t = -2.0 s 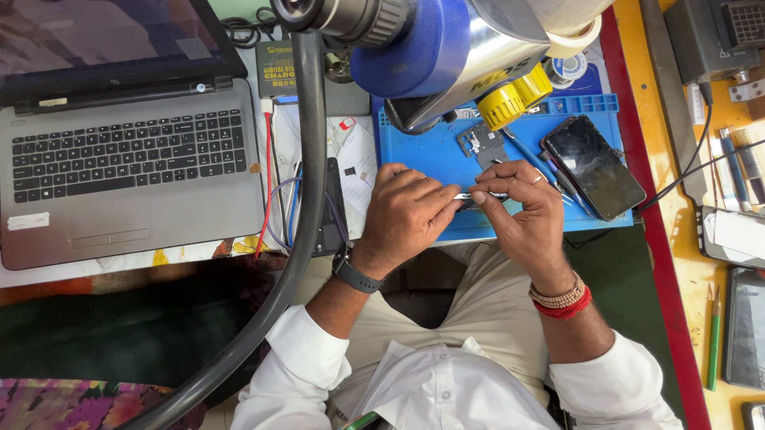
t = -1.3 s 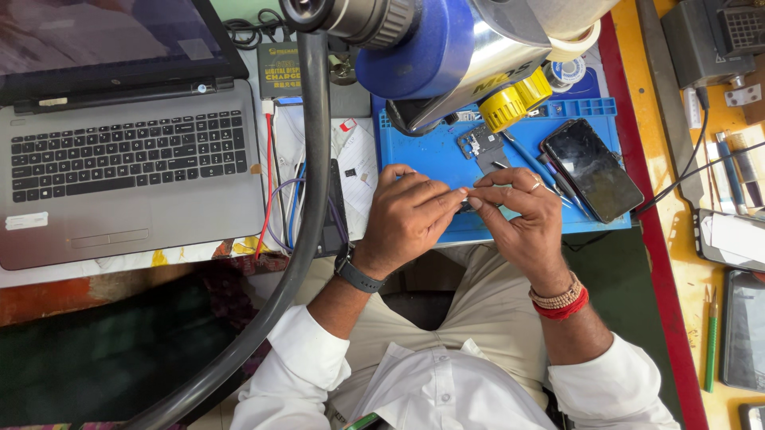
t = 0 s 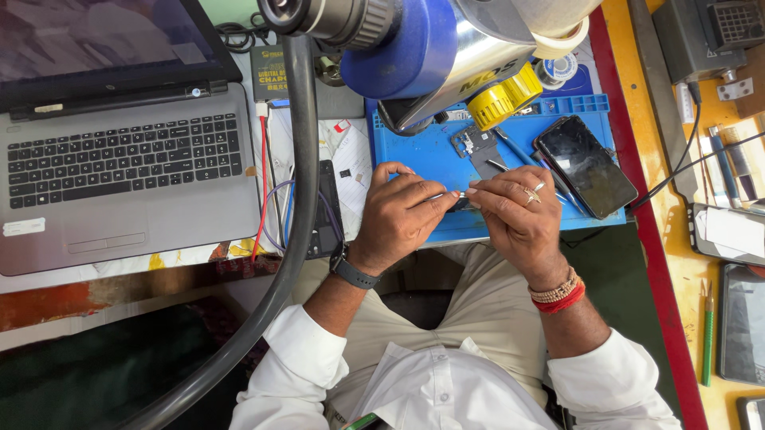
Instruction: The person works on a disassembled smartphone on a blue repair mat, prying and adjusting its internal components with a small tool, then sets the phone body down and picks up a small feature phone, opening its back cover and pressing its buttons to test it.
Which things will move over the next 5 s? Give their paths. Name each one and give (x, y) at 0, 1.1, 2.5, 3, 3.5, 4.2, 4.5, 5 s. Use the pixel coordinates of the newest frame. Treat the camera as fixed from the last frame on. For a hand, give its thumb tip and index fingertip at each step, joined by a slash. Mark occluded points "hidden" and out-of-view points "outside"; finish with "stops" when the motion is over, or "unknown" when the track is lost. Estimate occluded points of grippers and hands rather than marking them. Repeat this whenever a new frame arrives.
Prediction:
left hand: (450, 206)/(456, 196) (450, 202)/(452, 193) (458, 198)/(454, 198) (457, 189)/(467, 169) (453, 188)/(463, 164) (448, 203)/(452, 192) (447, 205)/(453, 192) (448, 200)/(456, 186)

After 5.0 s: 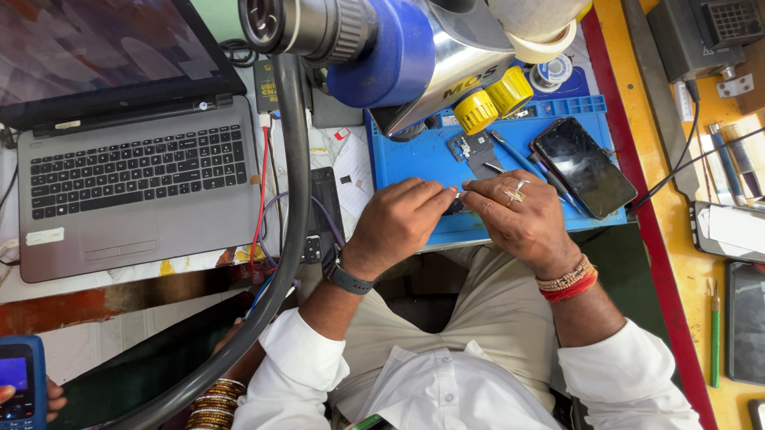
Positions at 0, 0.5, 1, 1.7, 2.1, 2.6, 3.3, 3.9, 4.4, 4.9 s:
disassembled smartphone body: (457, 203) (452, 202) (452, 201) (446, 196) (445, 194) (441, 193) stops
metal tweezers: (533, 183) (533, 183) (533, 183) (550, 193) (533, 188) (547, 163) (503, 152) (500, 156) stops
left hand: (443, 204)/(451, 190) (437, 206)/(452, 192) (429, 202)/(459, 185) (426, 218)/(457, 174) (420, 227)/(454, 168) (427, 220)/(448, 163) stops
right hand: (477, 203)/(464, 196) (474, 194)/(467, 192) (485, 191)/(490, 186) (552, 189)/(557, 185) (526, 188)/(528, 177) (540, 176)/(550, 166) (484, 175)/(500, 163) stops

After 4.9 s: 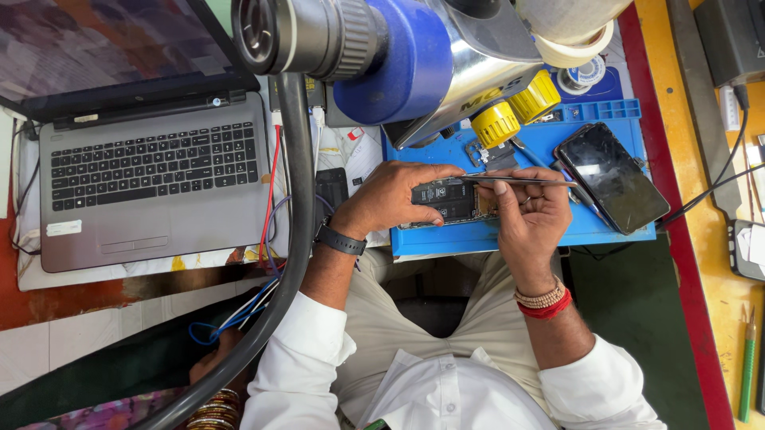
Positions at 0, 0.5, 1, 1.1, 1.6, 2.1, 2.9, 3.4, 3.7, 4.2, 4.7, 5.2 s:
metal tweezers: (518, 180) (505, 175) (456, 213) (454, 212) (450, 216) (513, 213) (566, 220) (498, 203) (486, 200) (485, 202) (492, 206) (494, 212)
right hand: (501, 183)/(518, 172) (503, 189)/(495, 177) (478, 187)/(465, 178) (476, 186)/(465, 179) (470, 179)/(470, 176) (521, 188)/(523, 179) (552, 203)/(553, 199) (500, 198)/(480, 170) (490, 189)/(471, 170) (493, 188)/(477, 175) (494, 196)/(475, 178) (494, 196)/(477, 183)

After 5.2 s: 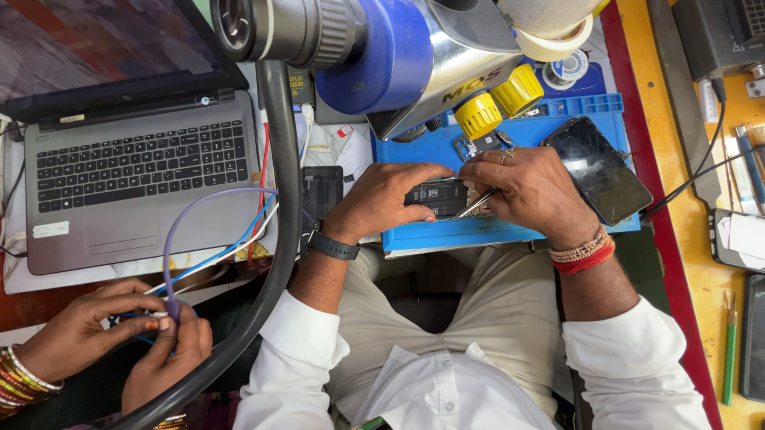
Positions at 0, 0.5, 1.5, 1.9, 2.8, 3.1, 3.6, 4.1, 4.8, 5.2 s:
metal tweezers: (478, 201) (483, 202) (620, 209) (554, 189) (524, 215) stops
right hand: (481, 189)/(464, 176) (479, 193)/(465, 176) (552, 204)/(562, 188) (541, 193)/(545, 191) (525, 202)/(529, 200) (522, 192)/(527, 192) (458, 178)/(460, 171) (469, 175)/(472, 173) (467, 177)/(466, 173) (465, 175)/(468, 166)

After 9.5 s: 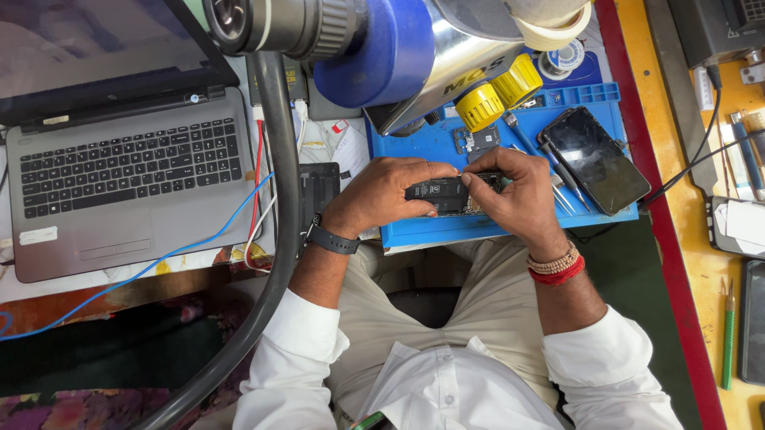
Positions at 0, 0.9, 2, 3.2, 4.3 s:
right hand: (467, 178)/(472, 171) (466, 186)/(461, 181) (463, 188)/(454, 174) stops

